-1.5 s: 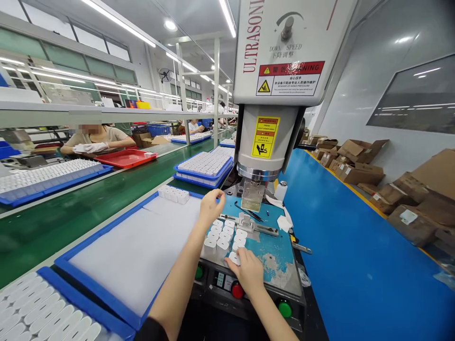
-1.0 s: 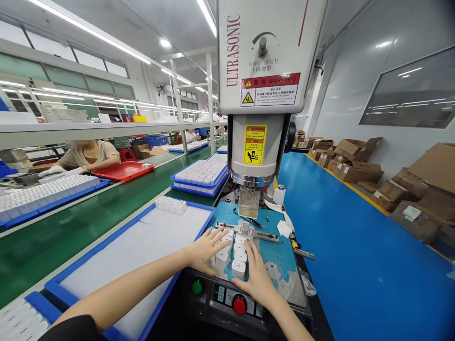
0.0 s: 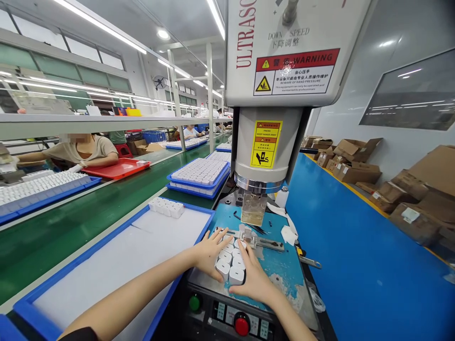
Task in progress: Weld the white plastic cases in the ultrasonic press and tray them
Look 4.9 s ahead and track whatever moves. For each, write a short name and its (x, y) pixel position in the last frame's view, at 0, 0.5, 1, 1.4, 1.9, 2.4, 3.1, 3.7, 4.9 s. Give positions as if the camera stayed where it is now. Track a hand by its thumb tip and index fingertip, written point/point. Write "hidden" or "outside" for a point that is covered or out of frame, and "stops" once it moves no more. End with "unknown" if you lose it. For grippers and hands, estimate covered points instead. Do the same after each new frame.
left hand: (220, 290)/(233, 238) (219, 291)/(234, 241) (222, 286)/(236, 240) (212, 280)/(229, 233) unknown
right hand: (232, 291)/(240, 242) (234, 287)/(231, 250) (238, 284)/(234, 248) (223, 278)/(226, 241) unknown

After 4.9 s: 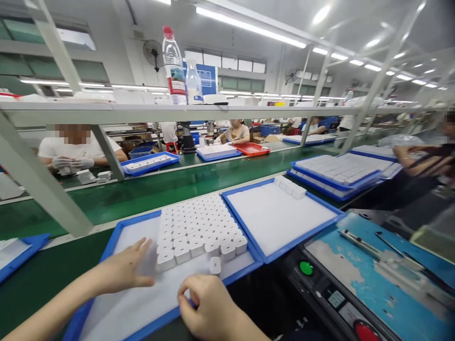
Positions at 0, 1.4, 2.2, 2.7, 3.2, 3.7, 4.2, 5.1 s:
white plastic case: (215, 265) (216, 256) (220, 252) hidden hidden hidden hidden hidden
second bunch of white plastic cases: (289, 187) (289, 187) (289, 187) (289, 183) (287, 184) (301, 189) (394, 267) outside
left hand: (157, 269)/(157, 237) (213, 263)/(215, 259) (225, 258)/(219, 251) (274, 180)/(284, 176) (281, 181)/(287, 174) (294, 184)/(299, 177) (364, 248)/(377, 236) (374, 271)/(384, 253)

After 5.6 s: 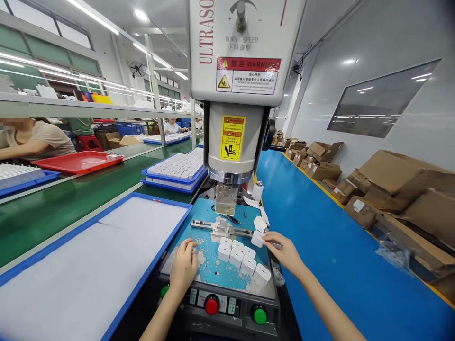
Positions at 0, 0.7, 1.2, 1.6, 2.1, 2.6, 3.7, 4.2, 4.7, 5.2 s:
white plastic case: (258, 239) (221, 226) (220, 226) (221, 225) (222, 225) (223, 224) (195, 226) (187, 239) stops
white plastic case: (262, 275) (262, 275) (262, 275) (262, 275) (264, 276) (273, 251) (226, 223) (219, 223) stops
left hand: (190, 254)/(197, 247) (190, 255)/(198, 251) (186, 274)/(191, 268) (186, 266)/(191, 265) (206, 233)/(209, 229) (226, 227)/(219, 222) (200, 226)/(194, 220) (189, 245)/(183, 237) (184, 256)/(184, 249) (185, 264)/(187, 260)
right hand: (265, 241)/(261, 241) (226, 228)/(223, 228) (241, 290)/(236, 287) (257, 288)/(253, 280) (270, 285)/(268, 278) (278, 261)/(277, 255) (231, 223)/(228, 221) (225, 225)/(220, 224) (226, 226)/(221, 227) (238, 232)/(234, 231)

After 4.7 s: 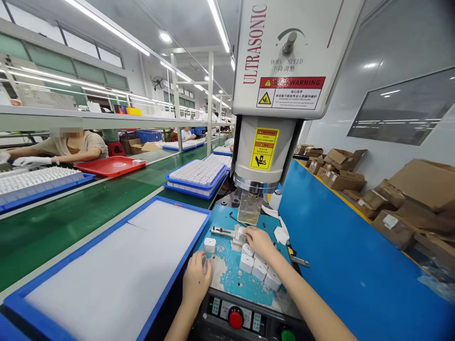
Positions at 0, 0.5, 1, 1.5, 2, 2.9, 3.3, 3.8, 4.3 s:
white plastic case: (242, 233) (243, 234) (243, 232) (243, 231) (244, 231) (236, 224) (226, 245) stops
white plastic case: (273, 279) (273, 279) (273, 279) (277, 279) (286, 278) (284, 279) (285, 268) (243, 233) (241, 233)
left hand: (208, 261)/(207, 254) (210, 270)/(211, 266) (208, 274)/(212, 273) (228, 250)/(231, 250) (246, 233)/(239, 233) (240, 227)/(230, 226) (230, 248)/(222, 234) (206, 268)/(206, 272) (204, 268)/(206, 273)
right hand: (248, 234)/(242, 235) (263, 241)/(259, 241) (275, 297)/(271, 288) (285, 289)/(282, 282) (296, 289)/(294, 284) (292, 288)/(291, 283) (293, 274)/(291, 268) (249, 232)/(246, 231) (250, 233)/(249, 235)

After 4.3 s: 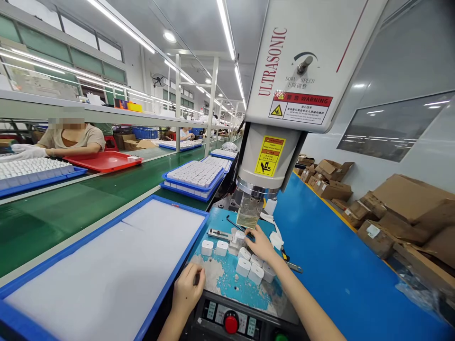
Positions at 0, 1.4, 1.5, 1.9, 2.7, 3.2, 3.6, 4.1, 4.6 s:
white plastic case: (240, 237) (242, 235) (243, 235) (240, 228) (207, 253) stops
white plastic case: (268, 273) (274, 269) (274, 269) (274, 270) (245, 235) (240, 236) (239, 234) hidden hidden
left hand: (202, 271)/(203, 276) (234, 238)/(233, 237) (239, 237)/(235, 237) (241, 231)/(237, 230) (209, 258)/(200, 254) (201, 276)/(201, 280) (200, 279)/(203, 278) (202, 277)/(204, 277) (223, 251)/(223, 247)
right hand: (248, 236)/(247, 239) (282, 275)/(278, 271) (282, 275)/(278, 271) (283, 274)/(278, 271) (251, 236)/(247, 235) (250, 232)/(249, 229) (258, 317)/(253, 307) (265, 274)/(259, 274) (270, 279)/(267, 278)

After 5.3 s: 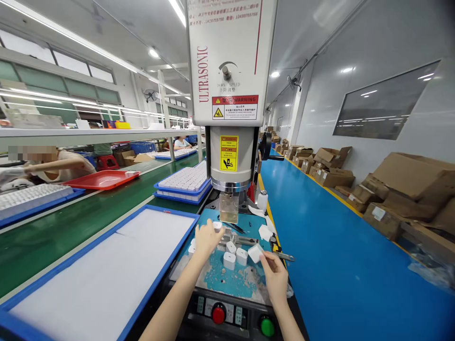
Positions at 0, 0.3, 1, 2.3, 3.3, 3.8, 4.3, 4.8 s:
white plastic case: (218, 225) (209, 251) stops
white plastic case: (256, 253) (238, 231) (224, 234) hidden (195, 261) (190, 260) stops
white plastic case: (242, 256) (242, 256) (242, 256) (241, 254) (249, 247) (224, 234) (224, 235) hidden
left hand: (220, 229)/(213, 229) (211, 254)/(204, 247) (197, 271)/(200, 265) (213, 245)/(214, 245) (200, 262)/(194, 260) (192, 269)/(185, 259) (184, 280)/(186, 278) (185, 280)/(188, 280)
right hand: (263, 257)/(262, 254) (244, 232)/(242, 232) (230, 231)/(229, 234) (247, 257)/(244, 257) (254, 251)/(253, 249) (232, 234)/(229, 233) (246, 258)/(244, 252) (243, 268)/(239, 266)

